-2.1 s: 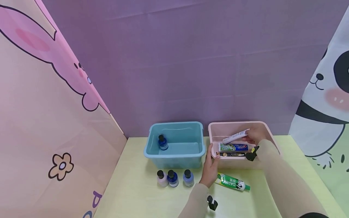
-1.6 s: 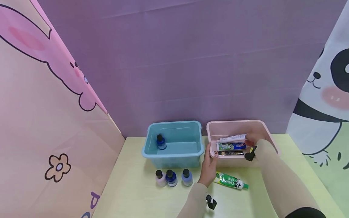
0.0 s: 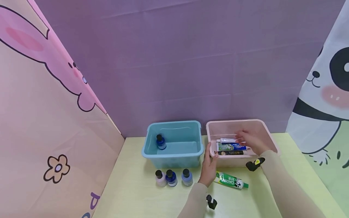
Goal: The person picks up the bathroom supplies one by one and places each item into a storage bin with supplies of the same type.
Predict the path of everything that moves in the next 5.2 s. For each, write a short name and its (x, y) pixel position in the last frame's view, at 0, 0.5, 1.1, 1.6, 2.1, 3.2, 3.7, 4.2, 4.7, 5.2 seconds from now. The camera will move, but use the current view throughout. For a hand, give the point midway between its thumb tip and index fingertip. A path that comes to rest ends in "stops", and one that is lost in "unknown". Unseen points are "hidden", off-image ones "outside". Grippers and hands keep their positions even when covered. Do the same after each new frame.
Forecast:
green and yellow Darlie toothpaste tube: (227, 180) (227, 180) (227, 180) (227, 180) (227, 180) (230, 178) (234, 176) (238, 177) (249, 176) (259, 174)
right hand: (229, 131) (233, 142) (235, 166) (239, 175) (233, 180) (236, 181) (243, 176) (247, 173) (259, 170) (271, 168)

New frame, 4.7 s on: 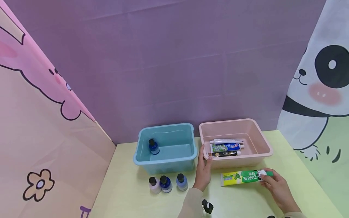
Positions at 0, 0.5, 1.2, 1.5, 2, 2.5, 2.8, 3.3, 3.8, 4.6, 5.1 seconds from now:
green and yellow Darlie toothpaste tube: (244, 177) (254, 175) (260, 166) (259, 160) (257, 151) (254, 145) (252, 141) (248, 136) (243, 132) (239, 129) (237, 130)
right hand: (253, 170) (265, 167) (274, 156) (273, 150) (270, 142) (267, 137) (265, 133) (260, 127) (255, 122) (246, 118) (241, 118)

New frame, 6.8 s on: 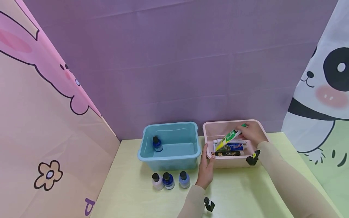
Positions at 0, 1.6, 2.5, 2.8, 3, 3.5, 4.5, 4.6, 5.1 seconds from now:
green and yellow Darlie toothpaste tube: (230, 137) (231, 145) (230, 149) stops
right hand: (230, 129) (238, 141) (240, 141) unknown

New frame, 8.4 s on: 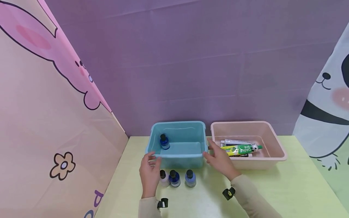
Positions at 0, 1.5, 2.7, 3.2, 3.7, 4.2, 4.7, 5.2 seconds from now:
pale pink bottle with black cap: (164, 179) (164, 179) (164, 179) (164, 179) (164, 177) (162, 174) (161, 170) (161, 168)
left hand: (153, 154) (155, 166) (159, 171) (159, 171) (158, 169) (156, 167) (155, 163) (154, 161)

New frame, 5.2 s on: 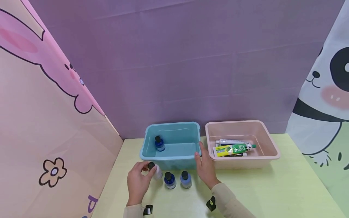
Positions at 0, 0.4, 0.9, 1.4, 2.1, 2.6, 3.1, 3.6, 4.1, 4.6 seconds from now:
pale pink bottle with black cap: (155, 171) (155, 168) (155, 167) (155, 162) (156, 155) (159, 148) (160, 143) (161, 140) (161, 138) (162, 137)
left hand: (149, 163) (148, 161) (148, 159) (148, 154) (150, 147) (152, 140) (154, 135) (155, 132) (157, 130) (158, 130)

